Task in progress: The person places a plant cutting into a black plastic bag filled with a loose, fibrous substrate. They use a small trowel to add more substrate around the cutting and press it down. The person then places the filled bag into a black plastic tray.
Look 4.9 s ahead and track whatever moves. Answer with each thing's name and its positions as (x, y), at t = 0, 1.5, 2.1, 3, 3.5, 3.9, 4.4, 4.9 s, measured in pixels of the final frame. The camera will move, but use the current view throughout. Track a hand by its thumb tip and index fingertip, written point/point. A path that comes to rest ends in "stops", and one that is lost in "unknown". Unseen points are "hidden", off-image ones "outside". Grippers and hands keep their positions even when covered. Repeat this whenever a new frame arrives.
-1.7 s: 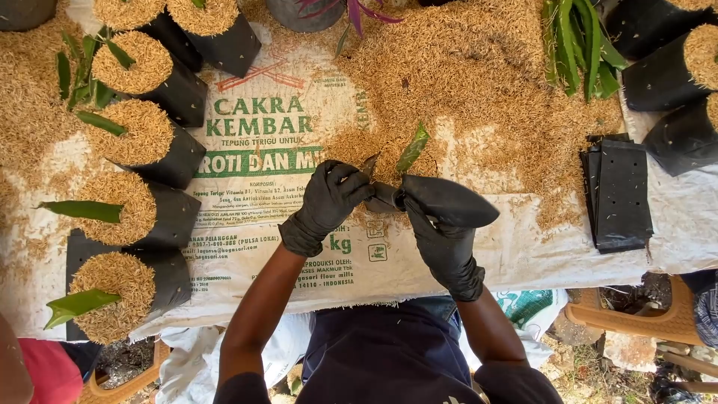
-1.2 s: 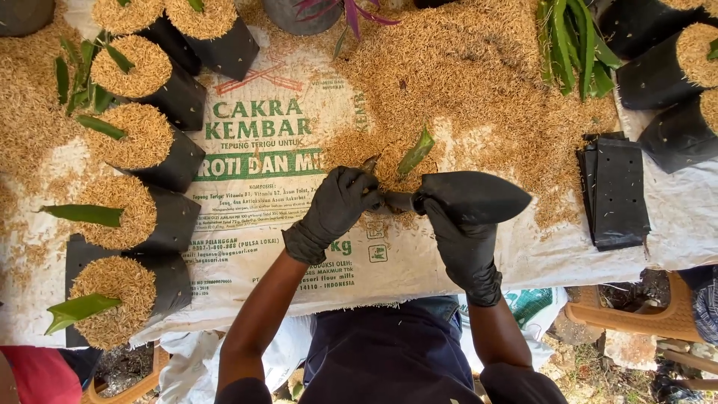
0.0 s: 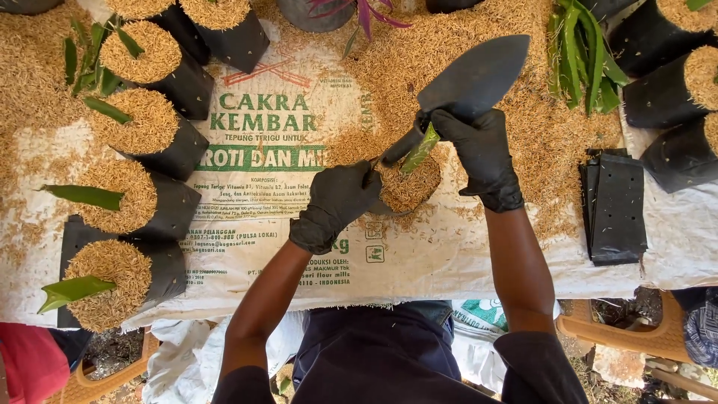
small black garden trowel: (454, 99) (462, 98) (466, 116) (529, 149) (508, 156) (490, 162) (478, 176) (479, 181)
left hand: (386, 180)/(370, 176) (392, 152)/(379, 152) (402, 143)/(389, 144) (360, 141)/(371, 117) (429, 203)/(424, 195) (427, 205)/(421, 200) (418, 215)/(409, 210) (401, 219)/(398, 206)
right hand: (429, 115)/(436, 104) (434, 116)/(436, 109) (443, 139)/(448, 128) (494, 154)/(505, 148) (472, 162)/(486, 146) (458, 173)/(472, 155) (447, 189)/(455, 171) (441, 196)/(454, 178)

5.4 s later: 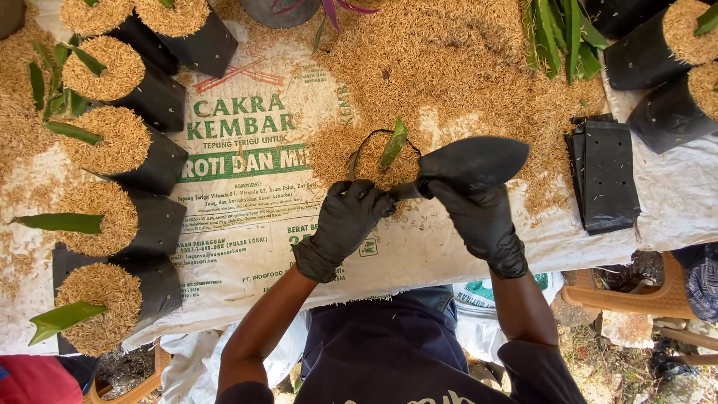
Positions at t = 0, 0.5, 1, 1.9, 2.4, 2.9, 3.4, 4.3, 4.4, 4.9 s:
small black garden trowel: (460, 168) (455, 147) (457, 156) (476, 144) (470, 97) (481, 117) (465, 150) (483, 145) (484, 152) (518, 181)
left hand: (388, 203)/(385, 198) (393, 208)/(386, 199) (379, 214)/(382, 182) (380, 204)/(377, 173) (377, 206)/(373, 166) (377, 209)/(376, 163) (378, 211)/(373, 179) (374, 211)/(350, 161) (370, 208)/(337, 155) (375, 217)/(336, 160)
right hand: (428, 184)/(435, 162) (431, 167)/(442, 149) (430, 172)/(443, 149) (444, 149)/(456, 136) (434, 114)/(441, 102) (451, 129)/(458, 119) (438, 163)/(444, 153) (490, 171)/(478, 158) (487, 181)/(482, 154) (529, 204)/(531, 197)

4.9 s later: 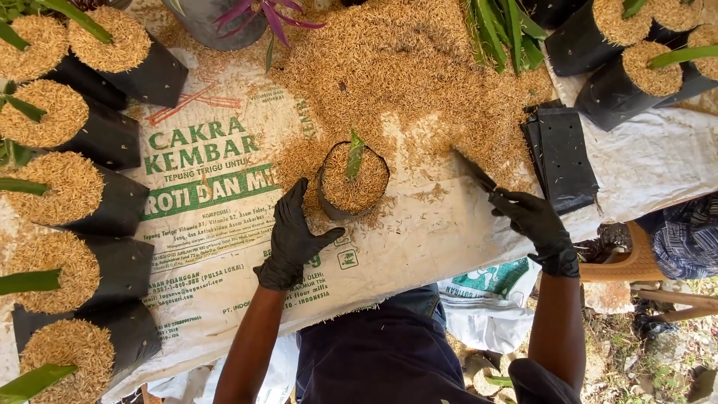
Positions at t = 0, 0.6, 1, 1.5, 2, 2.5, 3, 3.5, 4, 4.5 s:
small black garden trowel: (482, 177) (486, 132) (463, 147) (392, 142) (452, 155) (446, 103) (440, 145) (427, 217) (359, 213) (387, 216)
left hand: (350, 232)/(303, 180) (339, 220)/(305, 178) (342, 223)/(308, 178) (349, 231)/(300, 180) (340, 229)/(308, 179) (354, 219)/(304, 175) (358, 226)/(306, 180) (323, 226)/(296, 185) (318, 220)/(294, 180) (312, 230)/(289, 188)
right hand: (496, 199)/(496, 191) (488, 138)/(498, 136) (468, 158)/(476, 148) (418, 183)/(414, 163) (464, 171)/(470, 164) (449, 109)/(458, 107) (457, 151)/(465, 136) (465, 235)/(455, 207) (400, 218)/(384, 206) (433, 232)/(418, 214)

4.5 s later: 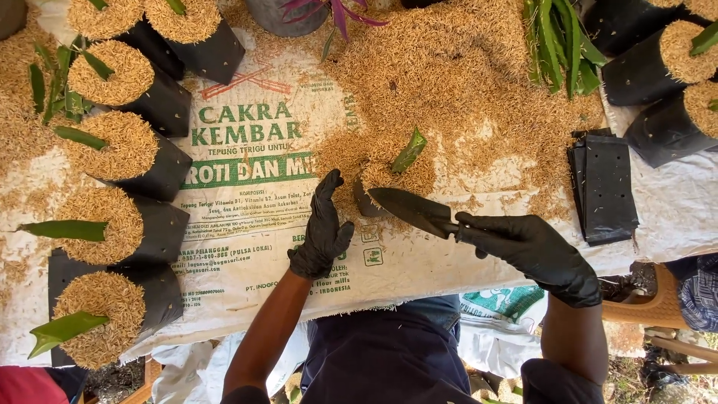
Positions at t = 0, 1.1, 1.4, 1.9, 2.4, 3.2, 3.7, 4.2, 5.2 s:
small black garden trowel: (429, 218) (464, 175) (451, 154) (449, 139) (466, 207) (409, 218) (473, 204) (455, 167) (484, 195)
left hand: (351, 221)/(333, 176) (356, 223)/(341, 179) (358, 221)/(345, 176) (359, 221)/(345, 176) (363, 225)/(349, 179) (373, 226)/(350, 178) (392, 214)/(373, 158) (406, 209)/(390, 149) (399, 232)/(382, 182)
right hand: (475, 239)/(460, 219) (506, 202)/(495, 173) (490, 173)/(479, 144) (490, 160)/(483, 132) (501, 241)/(499, 213) (443, 251)/(435, 226) (505, 251)/(503, 220) (480, 194)/(485, 170) (515, 241)/(516, 210)

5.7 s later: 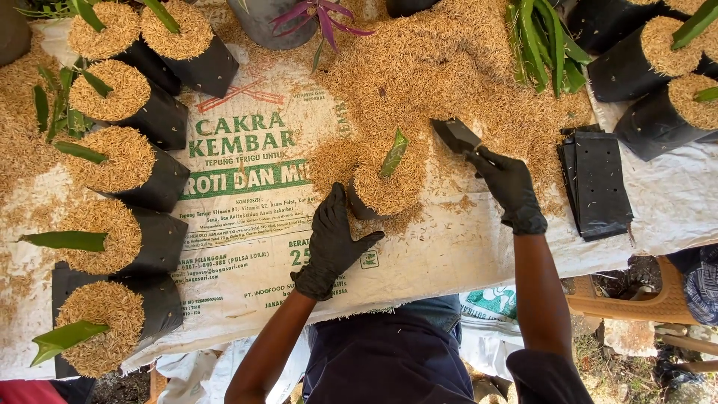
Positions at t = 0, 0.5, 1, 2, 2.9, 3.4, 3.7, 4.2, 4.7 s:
small black garden trowel: (463, 140) (443, 133) (431, 134) (431, 164) (444, 205) (449, 213) (444, 184) (430, 169) (443, 180)
left hand: (378, 218)/(336, 184) (377, 207)/(325, 185) (362, 222)/(334, 195) (392, 208)/(374, 153) (396, 230)/(377, 179) (394, 228)/(373, 178) (393, 221)/(371, 170) (394, 209)/(375, 152) (391, 209)/(376, 155)
right hand: (466, 156)/(477, 151) (468, 158)/(470, 136) (469, 159)/(471, 136) (459, 193)/(461, 173) (469, 239)/(468, 217) (476, 247)/(475, 226) (471, 216)/(470, 196) (455, 198)/(456, 176) (467, 209)/(469, 188)

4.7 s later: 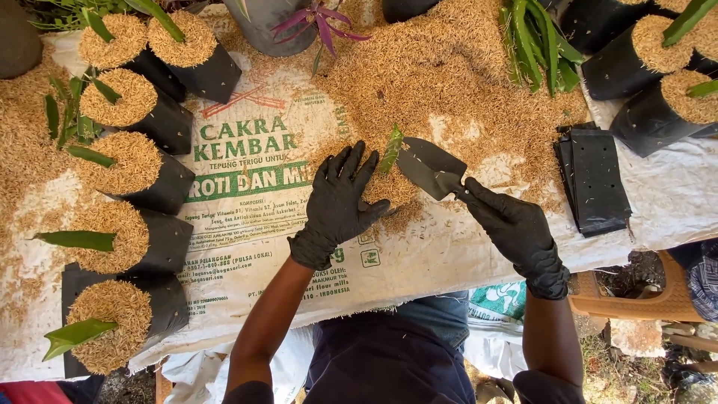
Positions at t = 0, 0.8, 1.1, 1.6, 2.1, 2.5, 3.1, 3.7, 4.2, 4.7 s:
small black garden trowel: (442, 175) (434, 215) (423, 213) (451, 202) (472, 181) (470, 186) stops
black planting bag with rice husks and a cutting: (381, 182) (381, 182) (381, 182) (381, 182) (381, 182) (381, 182) (384, 179) (331, 156) (220, 135) (211, 128)
left hand: (393, 205)/(377, 153) (392, 217)/(376, 170) (380, 217)/(354, 173) (390, 227)/(378, 183) (399, 239)/(394, 194) (384, 229)/(361, 180) (379, 225)/(347, 171) (342, 199)/(294, 156) (256, 170)/(196, 157) (242, 186)/(201, 166)
right hand: (466, 203)/(468, 183) (466, 241)/(460, 220) (455, 238)/(447, 218) (485, 234)/(479, 213) (487, 210)/(493, 192) (479, 217)/(490, 201) (407, 219)/(418, 191) (349, 193)/(353, 156) (265, 155)/(248, 111) (227, 174)/(243, 138)

